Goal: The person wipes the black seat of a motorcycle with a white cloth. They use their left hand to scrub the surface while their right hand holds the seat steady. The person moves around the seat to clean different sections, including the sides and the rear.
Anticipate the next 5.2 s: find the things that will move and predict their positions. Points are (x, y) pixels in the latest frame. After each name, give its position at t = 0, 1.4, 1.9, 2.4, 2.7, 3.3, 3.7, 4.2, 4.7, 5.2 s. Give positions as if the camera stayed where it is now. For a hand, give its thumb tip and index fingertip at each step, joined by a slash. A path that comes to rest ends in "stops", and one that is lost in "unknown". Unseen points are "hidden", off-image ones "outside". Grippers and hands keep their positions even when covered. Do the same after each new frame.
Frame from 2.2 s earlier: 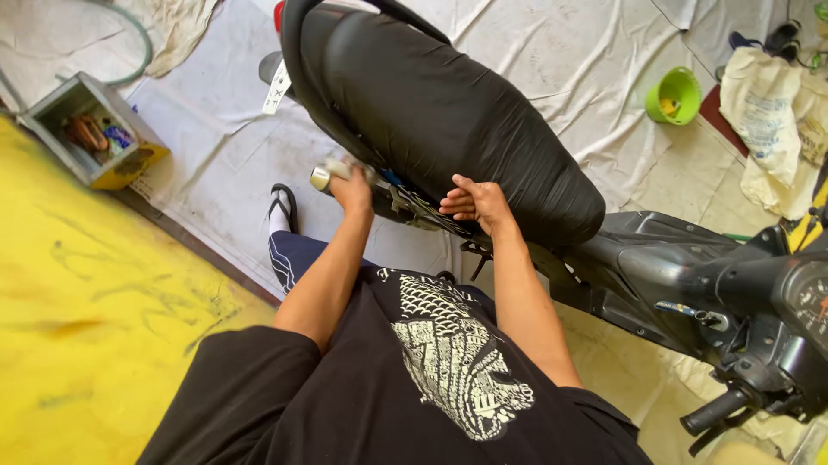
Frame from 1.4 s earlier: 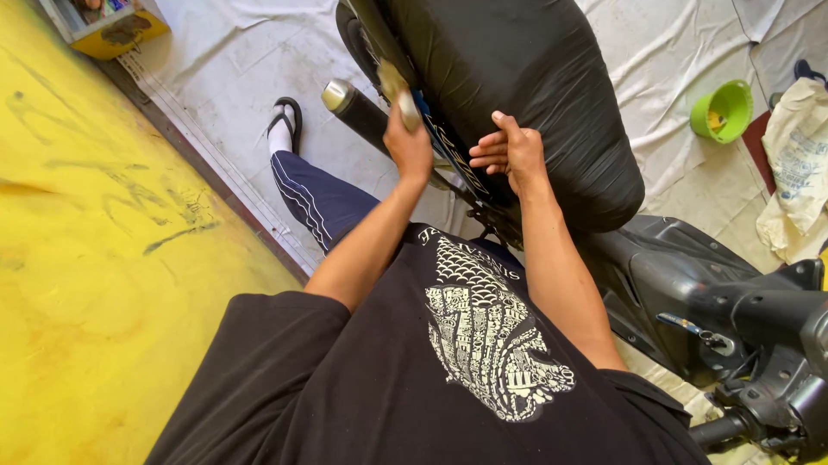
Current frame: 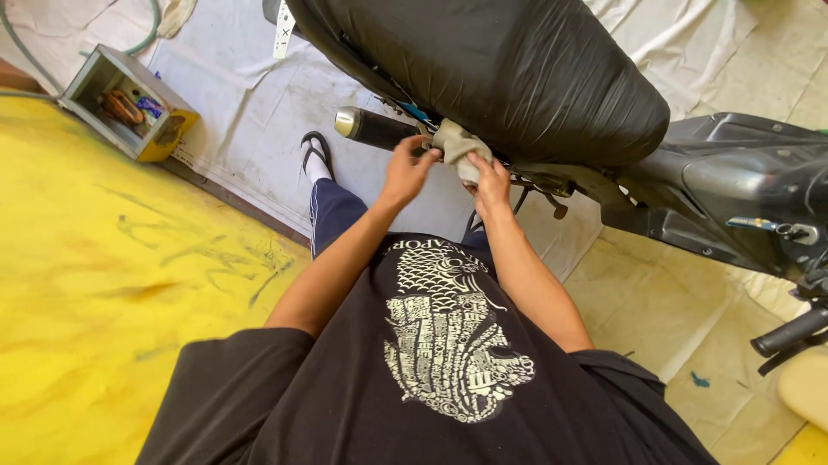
white cloth: (459, 146) (461, 158) (445, 158) (508, 185) (417, 178) (342, 104) (320, 82) (370, 91) (283, 20) (390, 112)
left hand: (438, 151)/(424, 138) (412, 145)/(403, 135) (402, 152)/(391, 143) (405, 156)/(398, 150) (417, 157)/(406, 160) (363, 99)/(339, 101) (333, 73)/(307, 77) (377, 100)/(376, 84) (294, 33)/(280, 5) (390, 126)/(396, 104)
right hand: (468, 152)/(476, 151) (470, 156)/(470, 162) (450, 145)/(457, 159) (517, 179)/(516, 194) (415, 185)/(420, 181) (498, 108)/(506, 94) (491, 108)/(498, 96) (496, 106)/(500, 100) stops

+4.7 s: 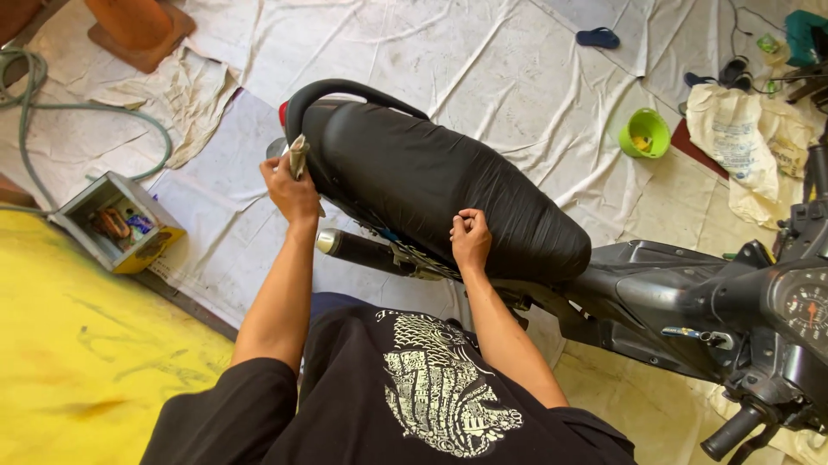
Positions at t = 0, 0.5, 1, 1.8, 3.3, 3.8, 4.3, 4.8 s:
white cloth: (298, 156) (374, 222) (318, 198) (357, 226) (332, 218) (344, 226) (357, 227) (342, 224)
left hand: (304, 165)/(297, 147) (374, 233)/(380, 216) (309, 180)/(296, 185) (346, 212)/(347, 221) (337, 214)/(324, 219) (354, 217)/(343, 225) (367, 228)/(354, 230) (345, 220)/(341, 226)

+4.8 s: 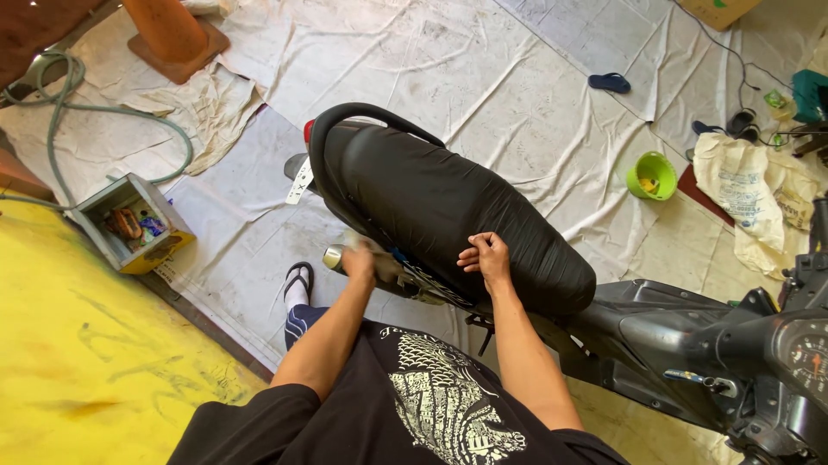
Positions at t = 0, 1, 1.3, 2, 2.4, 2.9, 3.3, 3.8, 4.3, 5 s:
white cloth: (358, 243) (329, 220) (311, 216) (300, 196) (338, 238) (335, 233) (349, 241) (357, 247) (347, 241) (344, 234)
left hand: (362, 239)/(358, 245) (331, 213)/(326, 223) (321, 208)/(313, 212) (312, 190)/(305, 194) (329, 220)/(325, 225) (329, 218)/(322, 224) (343, 228)/(337, 237) (357, 239)/(348, 247) (346, 231)/(338, 237) (341, 220)/(334, 227)
right hand: (472, 238)/(475, 239) (471, 237)/(473, 238) (468, 239)/(471, 241) (544, 162)/(569, 140) (468, 234)/(468, 227) (462, 238)/(468, 228) stops

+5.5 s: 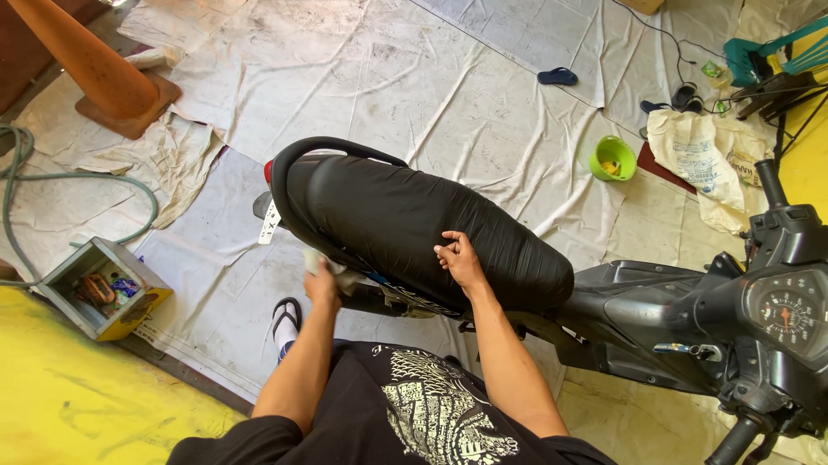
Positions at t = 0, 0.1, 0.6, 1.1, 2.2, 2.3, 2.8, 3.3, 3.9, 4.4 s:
white cloth: (322, 264) (320, 261) (309, 258) (307, 256) (270, 230) (305, 258) (264, 215) (265, 226) (273, 230) (328, 263)
left hand: (325, 254)/(318, 264) (324, 253)/(318, 264) (318, 251)/(310, 259) (318, 244)/(310, 254) (282, 217)/(278, 228) (313, 247)/(312, 256) (275, 207)/(270, 213) (273, 213)/(269, 218) (274, 215)/(274, 221) (316, 244)/(313, 250)
right hand: (436, 247)/(444, 235) (436, 247)/(443, 235) (435, 248)/(443, 236) (434, 247)/(442, 236) (423, 256)/(440, 234) (422, 255)/(438, 229) (400, 269)/(438, 226) (401, 276)/(436, 223) stops

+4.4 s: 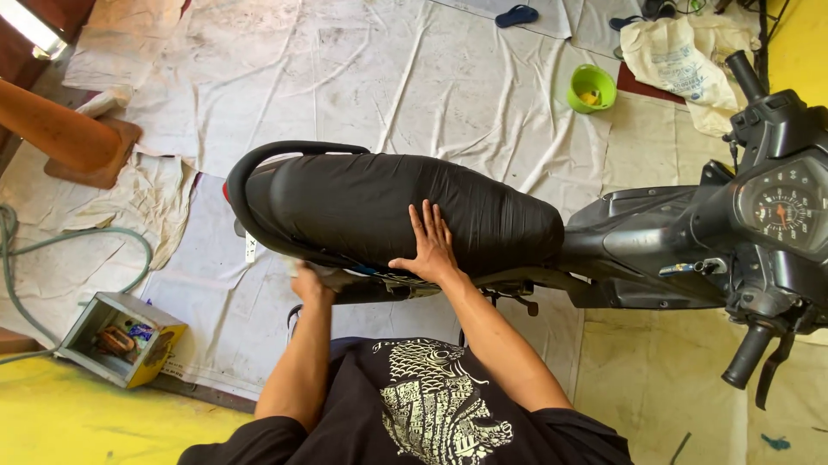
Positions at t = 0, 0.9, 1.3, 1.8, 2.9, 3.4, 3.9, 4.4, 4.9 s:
white cloth: (317, 271) (244, 246) (276, 255) (315, 266) (288, 259) (240, 243) (281, 259) (279, 256) (242, 238)
left hand: (300, 255)/(301, 261) (247, 232)/(246, 239) (269, 242)/(268, 245) (295, 251)/(296, 255) (281, 243)/(285, 248) (238, 231)/(241, 238) (276, 244)/(276, 249) (279, 239)/(282, 247) (246, 223)/(248, 232)

